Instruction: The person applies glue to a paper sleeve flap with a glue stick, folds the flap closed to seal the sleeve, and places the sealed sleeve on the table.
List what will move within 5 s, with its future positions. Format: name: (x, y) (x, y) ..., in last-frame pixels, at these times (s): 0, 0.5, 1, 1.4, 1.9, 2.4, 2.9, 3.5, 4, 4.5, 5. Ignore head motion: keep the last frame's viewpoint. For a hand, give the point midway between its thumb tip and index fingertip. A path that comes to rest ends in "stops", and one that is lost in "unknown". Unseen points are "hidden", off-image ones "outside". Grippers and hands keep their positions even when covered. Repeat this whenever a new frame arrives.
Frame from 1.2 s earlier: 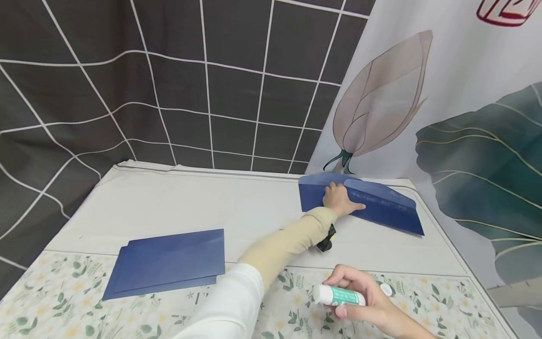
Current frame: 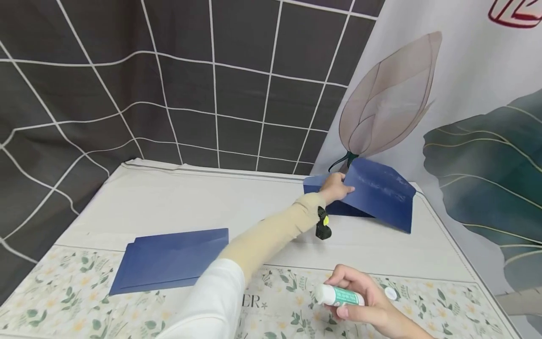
white and green glue stick: (340, 297) (329, 295) (316, 292) (304, 273) (286, 253) (273, 250) (266, 246) (253, 245) stops
blue paper envelope: (379, 194) (337, 184) (295, 207) (262, 250) (271, 276) (280, 279) stops
left hand: (354, 182) (308, 177) (261, 204) (235, 248) (230, 273) (241, 273) (250, 279) (279, 311) (280, 310) (282, 312) (278, 311)
right hand: (337, 299) (326, 300) (313, 298) (298, 271) (283, 253) (265, 251) (261, 246) (251, 246) (248, 249) stops

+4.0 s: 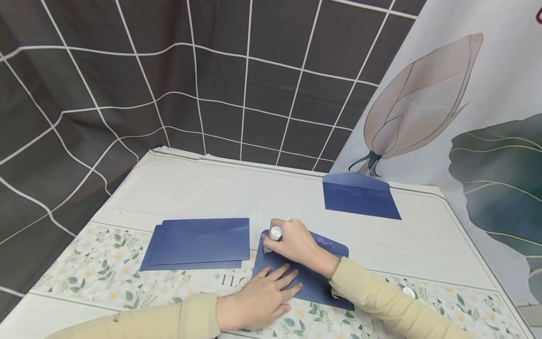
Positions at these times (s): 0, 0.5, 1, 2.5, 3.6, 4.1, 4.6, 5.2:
white and green glue stick: (274, 236) (273, 237) (274, 238) (299, 244) (313, 246) (320, 248) (326, 249) (337, 251)
right hand: (271, 240) (270, 241) (272, 243) (295, 248) (311, 250) (318, 251) (323, 252) (334, 254)

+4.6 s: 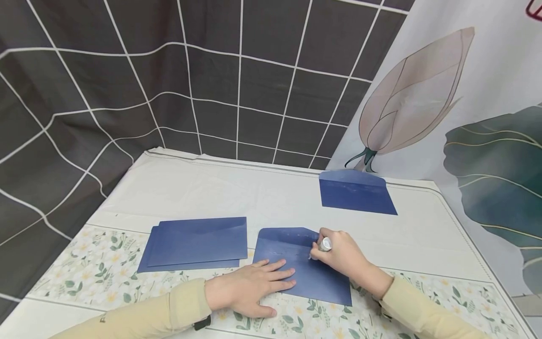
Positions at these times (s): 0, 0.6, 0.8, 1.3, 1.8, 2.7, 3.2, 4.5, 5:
white and green glue stick: (323, 246) (334, 248) (338, 249) (346, 251) (353, 249) (281, 230) (273, 232) (307, 239) (325, 243)
right hand: (320, 249) (331, 251) (335, 252) (344, 252) (353, 249) (278, 232) (271, 235) (305, 241) (323, 246)

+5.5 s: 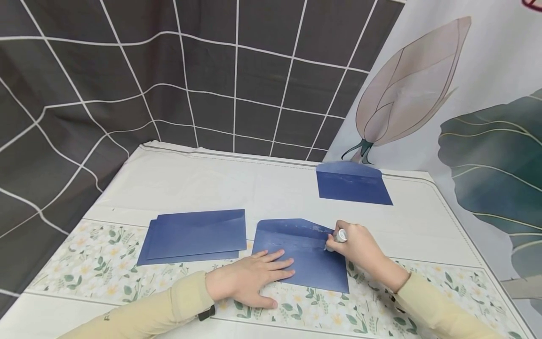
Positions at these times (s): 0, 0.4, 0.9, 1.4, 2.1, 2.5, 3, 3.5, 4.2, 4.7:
white and green glue stick: (338, 237) (345, 240) (353, 239) (357, 223) (315, 205) (314, 210) (316, 218) (313, 228) (310, 233) (310, 234)
right hand: (336, 240) (344, 240) (351, 237) (351, 221) (317, 204) (315, 207) (316, 216) (312, 228) (310, 233) (310, 233)

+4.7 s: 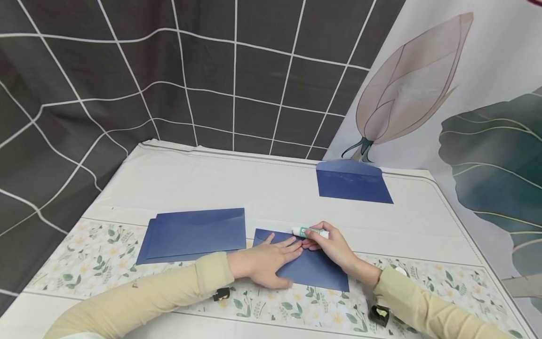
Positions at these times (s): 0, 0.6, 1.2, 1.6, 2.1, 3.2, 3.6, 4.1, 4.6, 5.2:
white and green glue stick: (310, 233) (309, 233) (310, 235) (315, 235) (329, 237) stops
right hand: (310, 232) (309, 233) (310, 235) (316, 235) (330, 237) stops

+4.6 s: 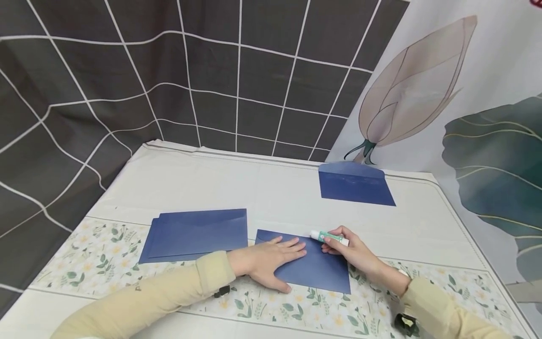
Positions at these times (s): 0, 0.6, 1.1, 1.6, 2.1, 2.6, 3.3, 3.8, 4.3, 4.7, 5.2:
white and green glue stick: (329, 238) (332, 238) (332, 239) (333, 237) (342, 233) (364, 240) (367, 259) (363, 263) (359, 269) (356, 278) (349, 285)
blue paper envelope: (302, 261) (302, 261) (302, 261) (300, 262) (299, 258) (272, 240) (209, 238) (204, 238) (220, 241) stops
left hand: (303, 272) (287, 268) (283, 258) (290, 246) (289, 245) (267, 224) (203, 222) (200, 224) (239, 208) (292, 187) (322, 173)
right hand: (331, 239) (332, 239) (331, 240) (333, 239) (343, 236) (368, 242) (370, 261) (366, 265) (360, 271) (359, 280) (351, 288)

